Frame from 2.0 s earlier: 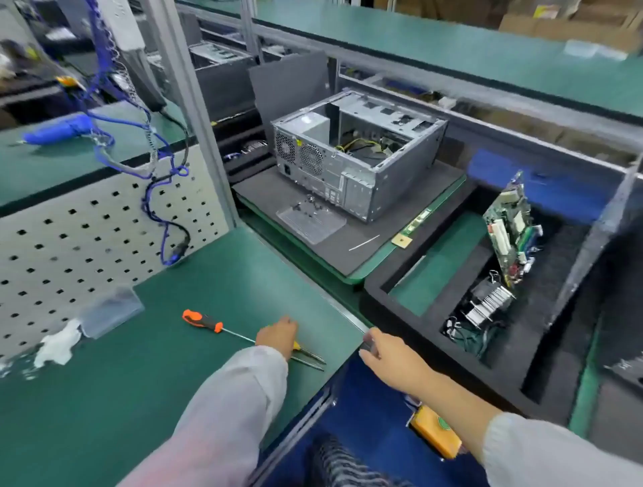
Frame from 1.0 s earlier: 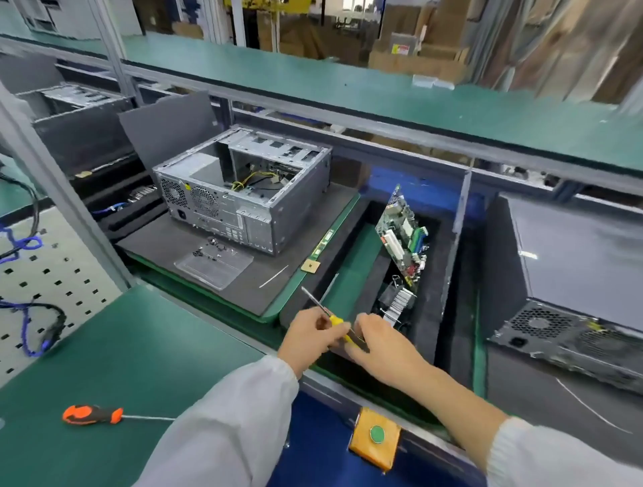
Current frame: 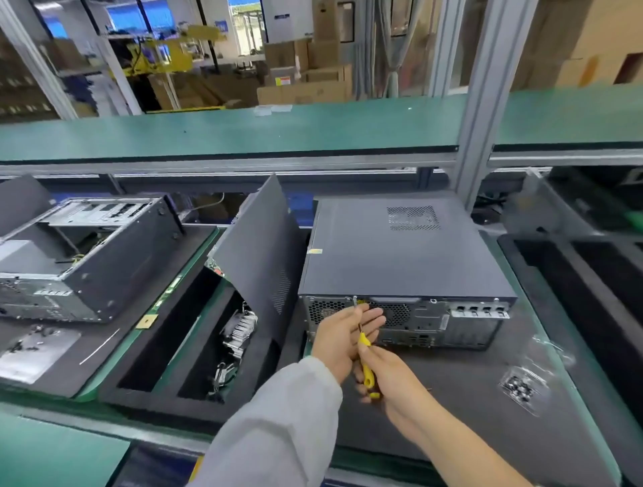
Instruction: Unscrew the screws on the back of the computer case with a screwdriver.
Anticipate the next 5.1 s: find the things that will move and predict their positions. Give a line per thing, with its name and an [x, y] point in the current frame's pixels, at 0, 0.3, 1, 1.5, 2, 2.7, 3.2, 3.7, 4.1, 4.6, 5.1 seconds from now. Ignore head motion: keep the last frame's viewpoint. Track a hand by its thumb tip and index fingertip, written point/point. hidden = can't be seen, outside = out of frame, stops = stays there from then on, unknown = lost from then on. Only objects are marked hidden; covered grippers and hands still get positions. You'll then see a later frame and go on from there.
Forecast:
left hand: [360, 312]/[373, 307] [358, 309]/[369, 305] [358, 306]/[369, 305] [357, 304]/[367, 304] [351, 301]/[367, 303] [351, 302]/[368, 303] [350, 301]/[368, 304] [350, 300]/[367, 303] [352, 300]/[368, 302] [354, 300]/[368, 302] [357, 294]/[369, 302]
right hand: [357, 342]/[352, 362] [361, 346]/[345, 357] [351, 341]/[349, 355] [355, 339]/[344, 345] [348, 345]/[343, 348] [361, 347]/[345, 347] [352, 346]/[342, 351] [352, 343]/[351, 350] [347, 350]/[345, 355] [358, 338]/[354, 347] [352, 349]/[352, 352]

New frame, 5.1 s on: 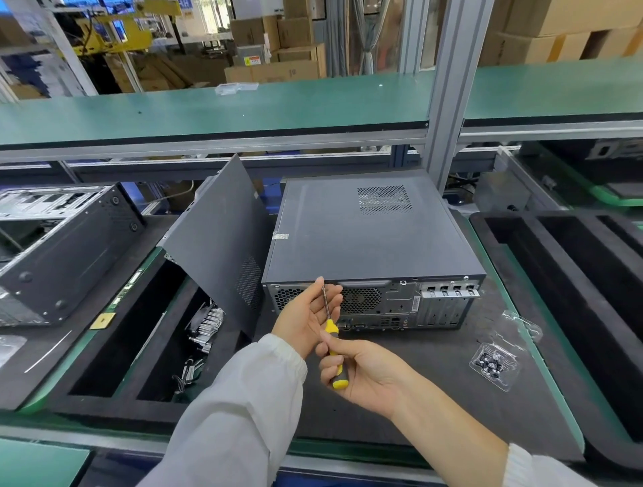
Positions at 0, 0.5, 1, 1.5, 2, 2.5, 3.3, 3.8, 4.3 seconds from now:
yellow and black screwdriver: [333, 335] [398, 340] [491, 338] [492, 332] [492, 334] [487, 333] [502, 328] [489, 333] [494, 335]
left hand: [325, 279]/[337, 286] [347, 302]/[340, 315] [461, 281]/[481, 290] [454, 273]/[476, 287] [455, 273]/[476, 286] [455, 273]/[477, 286] [460, 279]/[471, 287] [466, 280]/[467, 287] [463, 282]/[473, 290]
right hand: [317, 338]/[317, 341] [386, 333]/[381, 347] [489, 325]/[475, 332] [490, 320]/[471, 324] [488, 324]/[468, 330] [485, 326]/[464, 327] [498, 313]/[483, 330] [487, 325]/[483, 334] [487, 330]/[478, 335]

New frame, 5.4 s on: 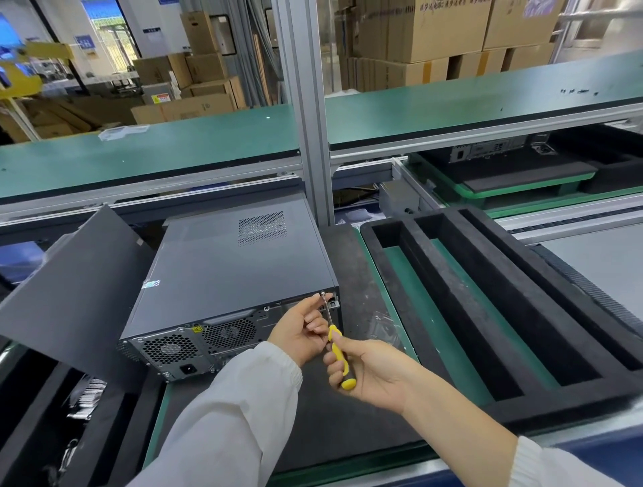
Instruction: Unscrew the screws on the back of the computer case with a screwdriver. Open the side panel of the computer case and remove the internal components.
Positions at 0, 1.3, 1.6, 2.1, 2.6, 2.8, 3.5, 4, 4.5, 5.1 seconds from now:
yellow and black screwdriver: [337, 341] [337, 342] [366, 344] [415, 322] [392, 346] [352, 376] [279, 381] stops
dark gray computer side panel: [235, 261] [235, 261] [235, 261] [235, 261] [235, 261] [235, 261] [235, 261] [237, 258] [239, 261] [213, 236]
left hand: [322, 296]/[331, 297] [325, 294]/[332, 298] [329, 320]/[324, 329] [365, 355]/[373, 358] [339, 334]/[346, 350] [312, 341]/[324, 353] [199, 321]/[222, 326] [216, 319]/[219, 327] [217, 323]/[225, 331] [174, 251]/[176, 256]
right hand: [327, 335]/[324, 348] [320, 349]/[324, 351] [345, 348]/[360, 356] [398, 325]/[409, 333] [376, 355]/[386, 361] [346, 390]/[347, 395] [238, 329]/[239, 332] [227, 311]/[227, 322] [230, 315]/[224, 324] [177, 266]/[170, 280]

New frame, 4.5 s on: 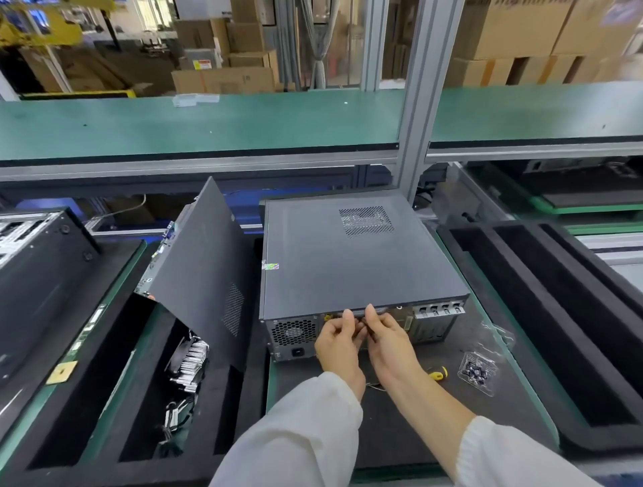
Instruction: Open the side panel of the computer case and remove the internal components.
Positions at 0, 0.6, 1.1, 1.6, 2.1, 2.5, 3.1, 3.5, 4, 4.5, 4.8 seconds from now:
dark gray computer side panel: [357, 253] [355, 228] [443, 113] outside outside outside [613, 222] stops
translucent bubble wrap sheet: hidden hidden [373, 256] [373, 256] [373, 256] [373, 256] [373, 256] [373, 256] [358, 264] [307, 200] [165, 291]
left hand: [349, 314]/[357, 323] [345, 243]/[338, 246] [485, 111]/[490, 121] outside outside outside [553, 186]/[574, 179] [370, 239]/[377, 237] [325, 264]/[329, 265] [314, 192]/[309, 187] [141, 266]/[153, 253]
right hand: [367, 309]/[363, 317] [362, 260]/[353, 272] [541, 192]/[514, 146] outside outside outside [559, 189]/[538, 178] [380, 256]/[371, 238] [365, 266]/[364, 263] [280, 149]/[289, 171] [172, 240]/[199, 252]

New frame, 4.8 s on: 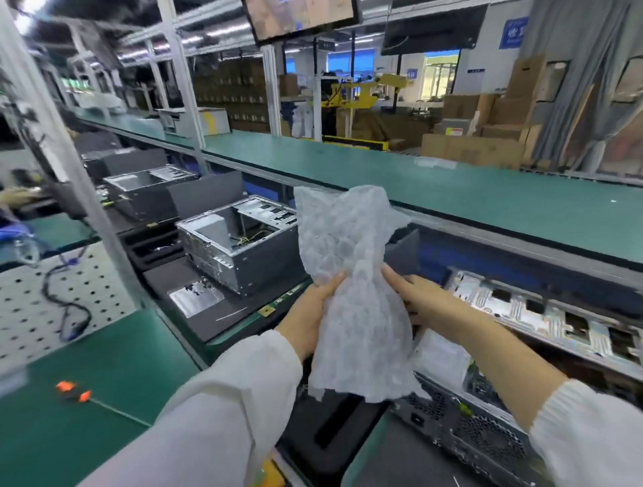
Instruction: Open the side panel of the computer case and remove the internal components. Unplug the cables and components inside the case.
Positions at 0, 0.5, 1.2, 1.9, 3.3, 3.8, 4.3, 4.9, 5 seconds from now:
yellow and black screwdriver: hidden hidden hidden hidden outside [527, 460] outside outside outside
translucent bubble wrap sheet: [355, 296] [152, 337] outside outside hidden hidden hidden hidden hidden
left hand: [351, 273]/[359, 268] [121, 330]/[132, 341] outside [147, 340]/[136, 348] [537, 386]/[545, 404] [482, 348]/[487, 361] [477, 359]/[487, 370] [549, 370]/[551, 382] [574, 381]/[572, 389]
right hand: [377, 266]/[386, 283] [197, 309]/[212, 311] [86, 421]/[90, 405] [152, 340]/[149, 350] outside [546, 473]/[552, 456] outside [591, 398]/[608, 421] [617, 400]/[632, 423]

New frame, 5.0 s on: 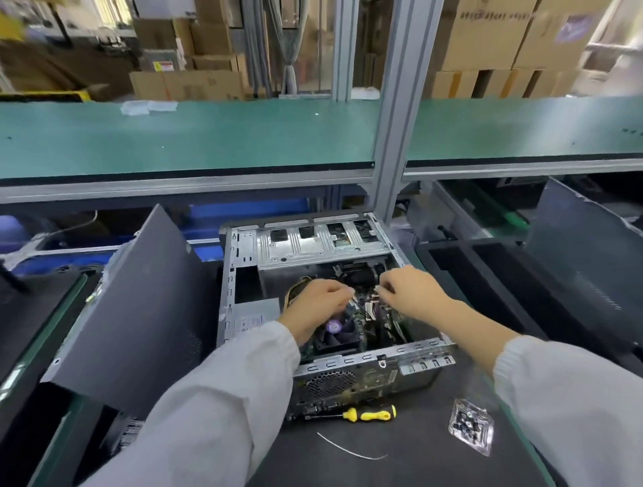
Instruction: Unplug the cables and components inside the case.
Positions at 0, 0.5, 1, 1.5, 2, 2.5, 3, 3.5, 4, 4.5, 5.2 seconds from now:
black and white internal cable bundle: [359, 299] [374, 283] [381, 288] [333, 282] [329, 281] [332, 281] stops
left hand: [355, 291]/[356, 298] [376, 260]/[380, 272] [387, 265]/[389, 273] [317, 255]/[326, 267] [308, 261]/[321, 268] [313, 262]/[328, 269] [316, 264]/[328, 273] [317, 274]/[323, 278] [318, 274]/[325, 279] stops
right hand: [380, 283]/[392, 294] [393, 263]/[392, 266] [393, 263]/[394, 269] [390, 284]/[384, 285] [380, 293]/[369, 293] [376, 302]/[371, 306] [375, 299]/[368, 304] [373, 297]/[366, 301] stops

